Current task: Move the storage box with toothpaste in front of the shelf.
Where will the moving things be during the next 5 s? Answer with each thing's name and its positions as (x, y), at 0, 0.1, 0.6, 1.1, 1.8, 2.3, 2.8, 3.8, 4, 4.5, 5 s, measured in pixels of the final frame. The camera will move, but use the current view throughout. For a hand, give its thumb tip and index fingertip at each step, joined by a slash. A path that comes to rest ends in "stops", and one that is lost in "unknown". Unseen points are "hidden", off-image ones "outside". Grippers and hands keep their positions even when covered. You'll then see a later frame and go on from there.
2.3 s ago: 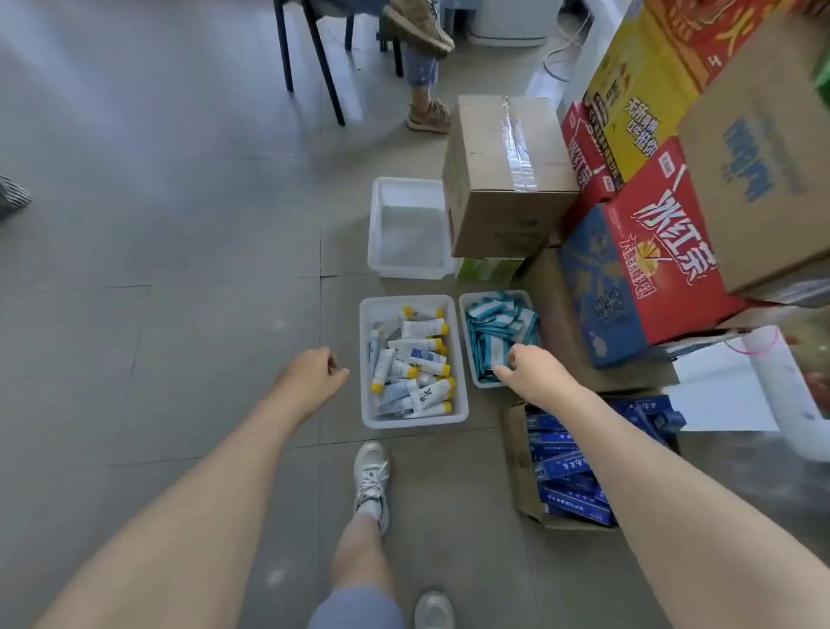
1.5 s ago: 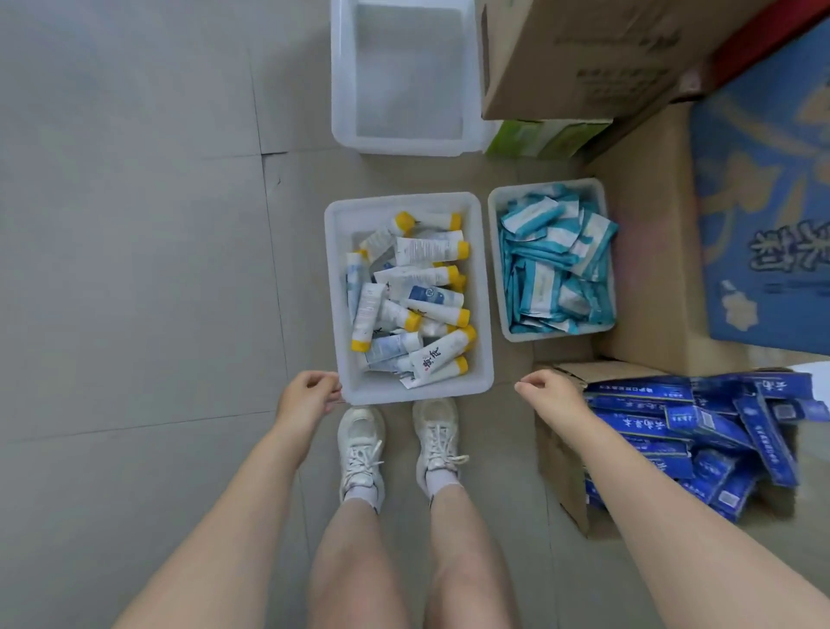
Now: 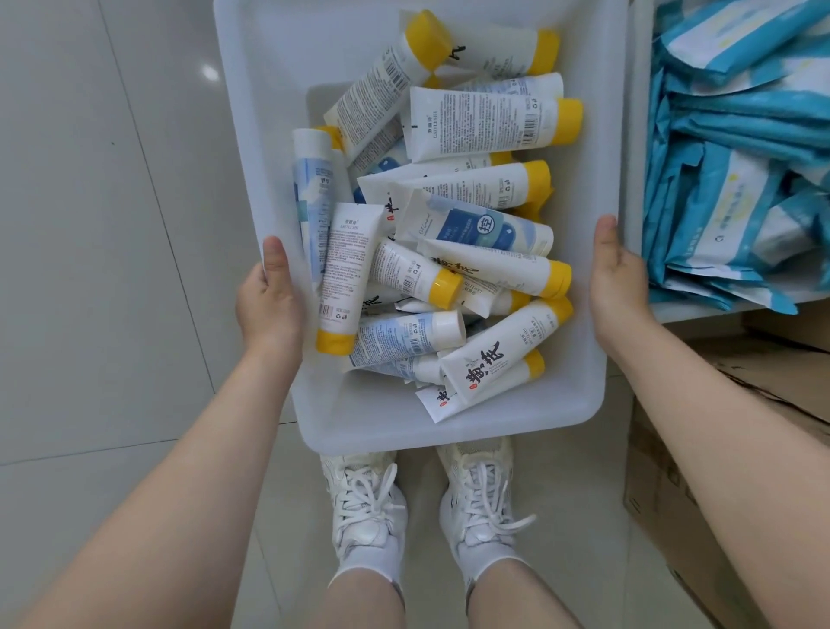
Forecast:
white plastic storage box: (434, 208) (434, 208) (419, 218) hidden hidden hidden hidden hidden hidden hidden hidden
left hand: (272, 238)/(274, 285) (267, 233)/(286, 275) (227, 221)/(260, 270) unknown
right hand: (609, 215)/(589, 251) (606, 214)/(588, 257) (617, 203)/(612, 262) unknown

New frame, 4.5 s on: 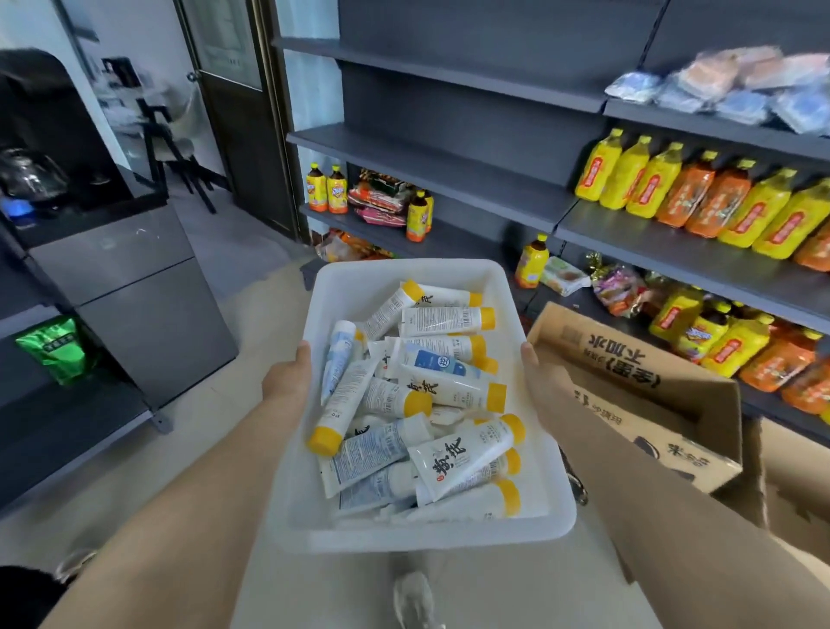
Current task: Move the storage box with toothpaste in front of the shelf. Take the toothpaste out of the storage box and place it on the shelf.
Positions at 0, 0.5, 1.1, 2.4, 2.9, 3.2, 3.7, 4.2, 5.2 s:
white plastic storage box: (419, 403) (389, 304) (349, 273) (364, 261) stops
left hand: (302, 343)/(299, 376) (308, 263)/(308, 293) (291, 236)/(291, 258) (320, 255)/(328, 268) (318, 262)/(328, 270) (321, 260)/(327, 276) (327, 262)/(327, 272) (317, 185)/(311, 188) (336, 66)/(333, 66)
right hand: (524, 339)/(522, 370) (452, 255)/(459, 283) (398, 240)/(403, 258) (383, 229)/(393, 243) (380, 235)/(391, 244) (379, 234)/(391, 245) (384, 231)/(389, 232) (369, 184)/(376, 187) (376, 79)/(389, 81)

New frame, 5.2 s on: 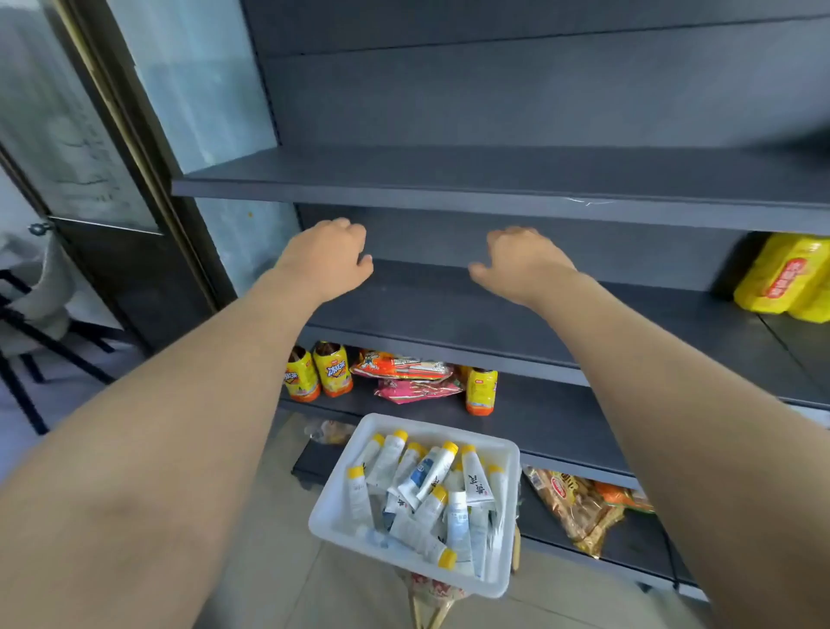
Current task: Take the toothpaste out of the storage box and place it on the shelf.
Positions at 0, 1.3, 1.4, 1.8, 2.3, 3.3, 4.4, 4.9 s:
white tube with yellow cap: (359, 498) (359, 498) (359, 498) (360, 499) (355, 463) (372, 425) (225, 266) (188, 105)
white tube with yellow cap: (438, 469) (438, 469) (438, 469) (438, 469) (438, 469) (432, 459) (348, 301) (299, 144)
left hand: (366, 248)/(353, 245) (360, 466)/(361, 460) (361, 475)/(363, 464) (358, 488)/(364, 476) (348, 453)/(341, 448) (364, 429)/(374, 442) (229, 271)/(252, 265) (207, 122)/(211, 99)
right hand: (476, 261)/(496, 253) (435, 490)/(439, 507) (437, 497)/(437, 514) (436, 495)/(441, 510) (427, 472)/(429, 484) (427, 468)/(430, 465) (348, 288)/(352, 283) (297, 93)/(292, 101)

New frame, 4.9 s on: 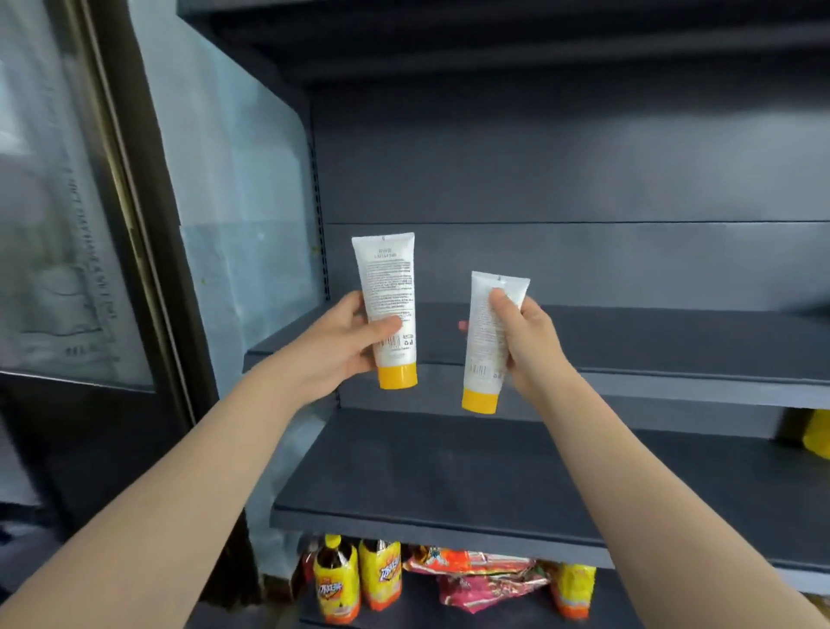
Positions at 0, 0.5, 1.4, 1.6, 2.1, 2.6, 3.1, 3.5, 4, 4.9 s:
white tube with yellow cap: (389, 309) (360, 263) (331, 263) (337, 269) stops
white tube with yellow cap: (490, 341) (459, 282) (379, 270) stops
left hand: (399, 323)/(398, 297) (368, 276)/(368, 258) (339, 274)/(339, 261) (342, 281)/(339, 268) (341, 283)/(335, 274) (344, 284)/(335, 278) (332, 279)/(321, 288) (329, 265)/(319, 266) (360, 228)/(344, 229) (461, 358)/(440, 356)
right hand: (494, 292)/(482, 297) (445, 247)/(448, 255) (375, 247)/(381, 250) (377, 249)/(381, 250) (378, 275)/(385, 268) (380, 275)/(395, 268) (398, 290)/(405, 289) (430, 265)/(445, 264) (490, 229)/(508, 227) (625, 378)/(640, 359)

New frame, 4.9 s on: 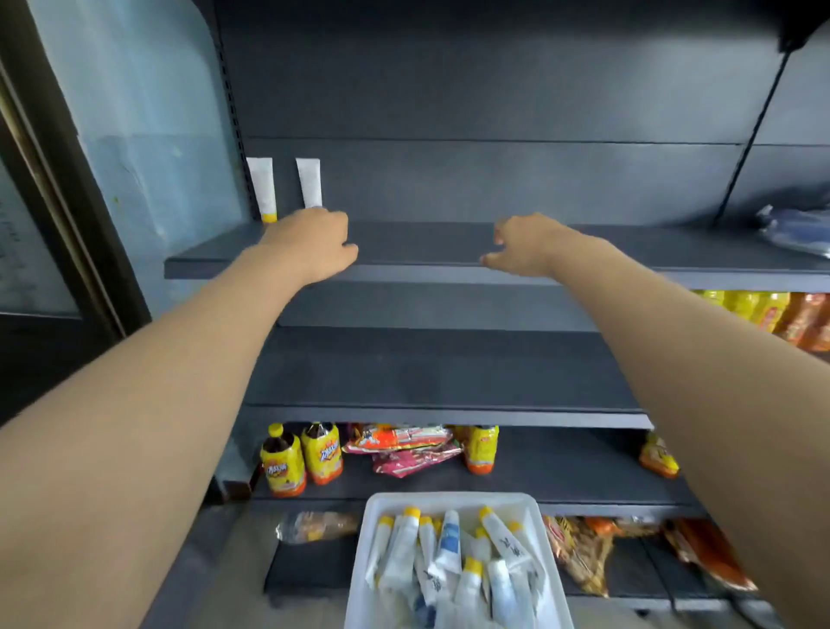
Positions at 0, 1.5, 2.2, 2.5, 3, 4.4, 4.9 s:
white tube with yellow cap: hidden (475, 628) (461, 578) (444, 545) (406, 459) (236, 175) (216, 165)
white tube with yellow cap and black calligraphy: (503, 538) (503, 538) (499, 533) (510, 531) (482, 434) (339, 172) (299, 175)
left hand: (349, 240)/(334, 241) (451, 615)/(438, 605) (455, 561)/(453, 556) (443, 522)/(438, 524) (404, 437)/(404, 437) (237, 136)/(235, 138) (228, 142)/(228, 144)
right hand: (482, 254)/(500, 243) (524, 556)/(535, 557) (497, 555)/(515, 551) (510, 525)/(520, 528) (481, 426)/(487, 422) (328, 147)/(332, 148) (289, 157)/(302, 161)

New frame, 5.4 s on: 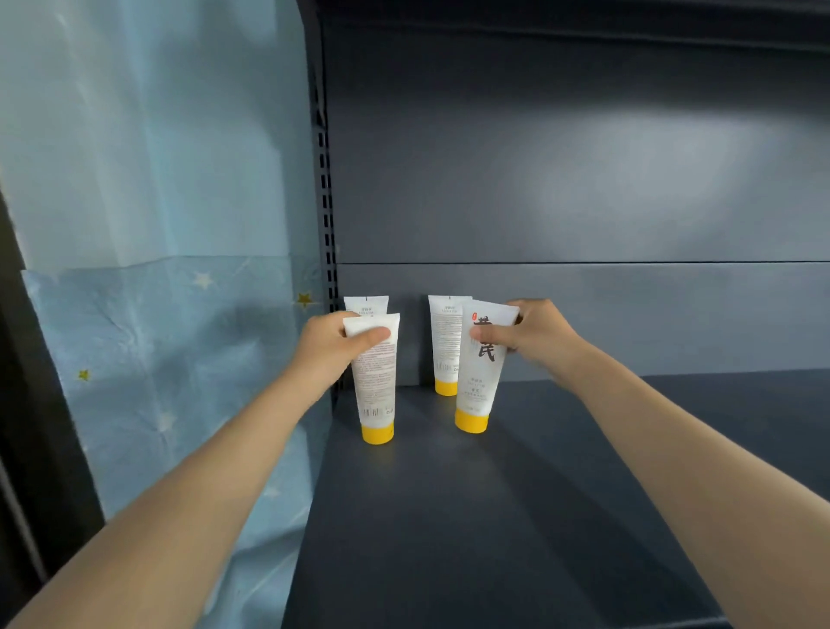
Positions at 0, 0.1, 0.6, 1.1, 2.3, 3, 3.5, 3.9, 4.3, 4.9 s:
white tube with yellow cap: (375, 377) (375, 377) (364, 378) (366, 379) (409, 396) (409, 396) (409, 396) hidden hidden hidden
white tube with yellow cap and black calligraphy: (482, 366) (477, 364) (464, 378) (466, 381) (483, 384) (483, 384) (483, 384) hidden hidden hidden
left hand: (386, 329)/(377, 333) (391, 333)/(380, 333) (379, 330)/(368, 332) (380, 339)/(373, 334) (645, 221)/(590, 217) outside unknown
right hand: (470, 335)/(480, 333) (464, 332)/(472, 331) (447, 348)/(451, 341) (453, 352)/(455, 344) outside outside outside outside outside outside

